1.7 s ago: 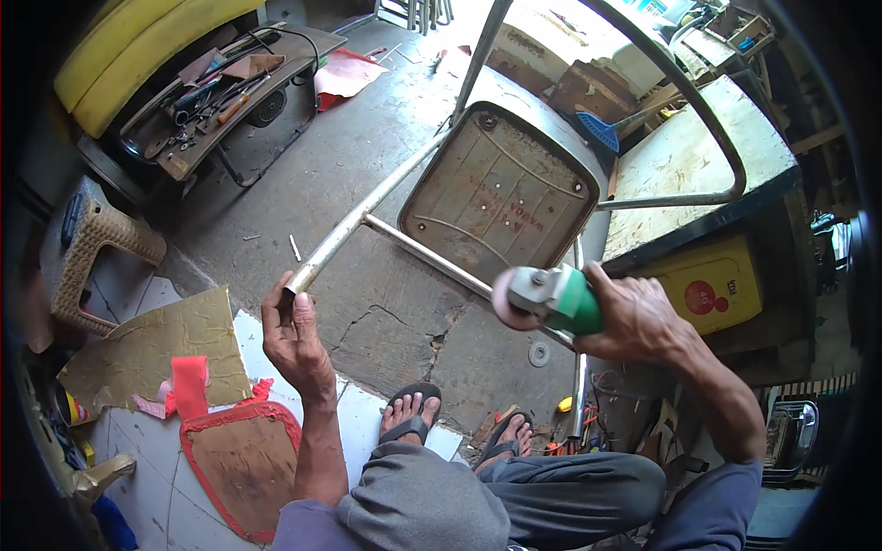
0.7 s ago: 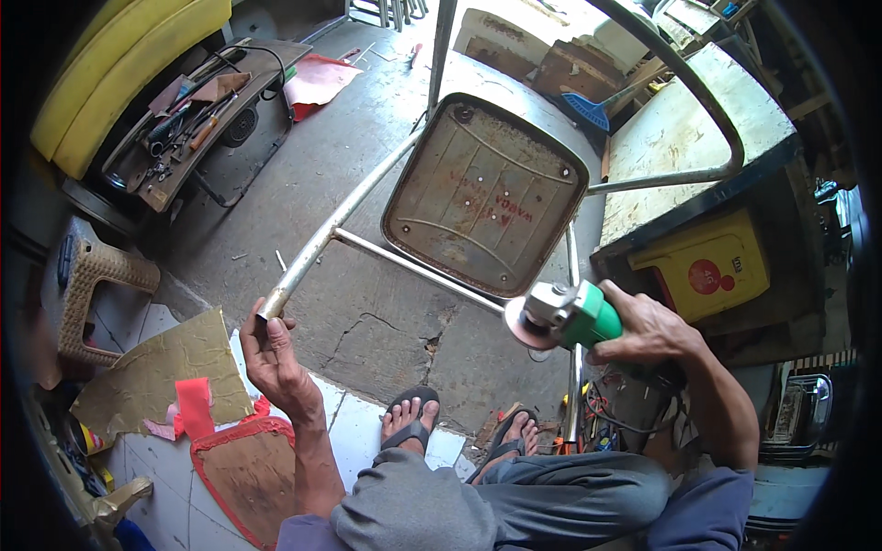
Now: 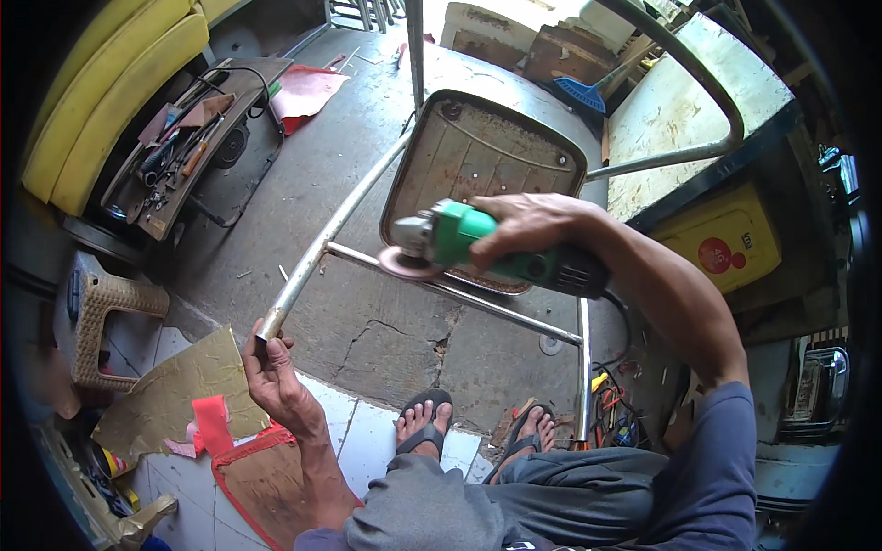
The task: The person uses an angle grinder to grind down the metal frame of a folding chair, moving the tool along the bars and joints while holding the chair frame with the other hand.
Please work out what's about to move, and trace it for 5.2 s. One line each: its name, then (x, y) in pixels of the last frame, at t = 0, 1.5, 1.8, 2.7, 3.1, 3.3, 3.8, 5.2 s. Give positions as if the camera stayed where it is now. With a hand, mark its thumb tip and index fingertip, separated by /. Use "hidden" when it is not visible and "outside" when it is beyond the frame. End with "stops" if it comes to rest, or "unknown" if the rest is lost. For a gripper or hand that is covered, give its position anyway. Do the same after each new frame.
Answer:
green angle grinder: (459, 237) (661, 327) (675, 362) (550, 359) (551, 361) (612, 353) (567, 343) (565, 289)
metal folding chair frame: (485, 179) (509, 201) (534, 200) (543, 196) stops
left hand: (268, 342)/(264, 321) (354, 393)/(330, 376) (492, 421)/(483, 406) (507, 423)/(498, 407) (496, 419)/(495, 406) (492, 417)/(493, 404) (510, 419)/(503, 406) (526, 424)/(515, 410)
right hand: (483, 272)/(486, 237) (667, 365)/(687, 313) (655, 395)/(704, 356) (540, 378)/(592, 357) (541, 376)/(590, 357) (590, 367)/(637, 355) (563, 377)/(605, 329) (580, 339)/(602, 284)

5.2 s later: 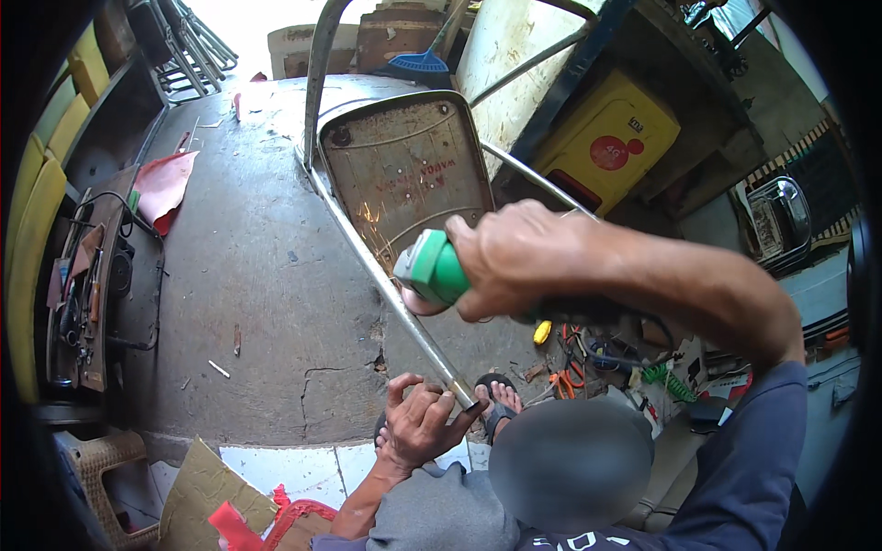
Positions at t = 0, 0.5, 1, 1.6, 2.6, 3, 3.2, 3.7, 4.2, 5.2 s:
green angle grinder: (441, 269) (472, 334) (567, 271) (551, 281) (567, 271) (582, 249) (553, 274) (532, 277) (566, 233) (506, 306)
left hand: (480, 405)/(457, 401) (463, 414)/(441, 407) (435, 422)/(434, 398) (516, 449)/(478, 386) (525, 450)/(507, 403) (529, 450)/(518, 400) (534, 450)/(527, 400) (549, 455)/(547, 405) (548, 491)/(560, 444) (500, 472)/(467, 440)
right hand: (477, 310)/(481, 243) (486, 359)/(503, 303) (548, 298)/(584, 268) (543, 299)/(567, 282) (561, 291)/(581, 264) (569, 276)/(594, 255) (562, 300)/(577, 270) (547, 307)/(560, 278) (561, 267)/(584, 240) (486, 327)/(507, 309)

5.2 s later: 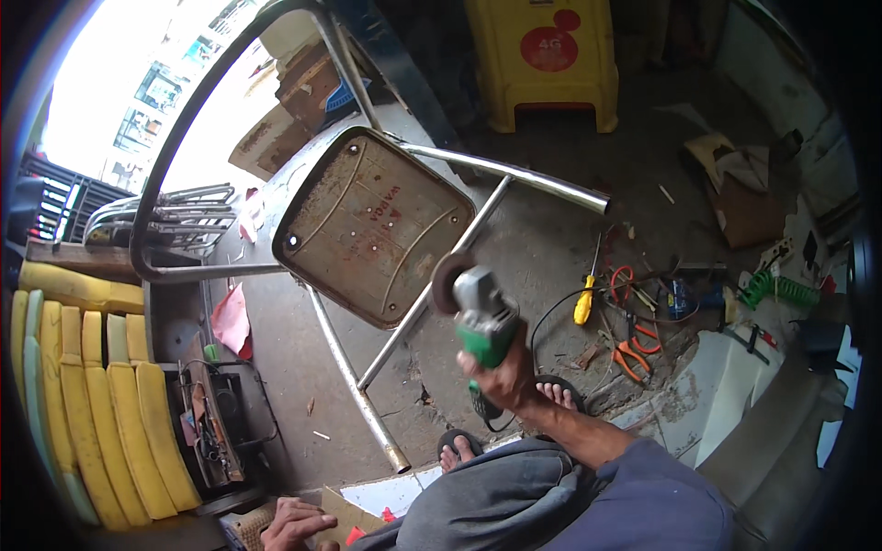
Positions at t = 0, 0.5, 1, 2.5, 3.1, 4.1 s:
green angle grinder: (485, 326) (468, 352) (490, 317) (598, 299) (586, 174) (537, 161)
left hand: (341, 539)/(326, 514) (338, 514)/(324, 488) (350, 487)/(338, 462) (144, 243)/(125, 231) (150, 212)/(139, 207) (120, 241)/(129, 241)
right hand: (460, 365)/(493, 326) (451, 381)/(478, 343) (474, 342)/(500, 300) (590, 340)/(607, 275) (630, 214)/(617, 137) (565, 196)/(563, 120)

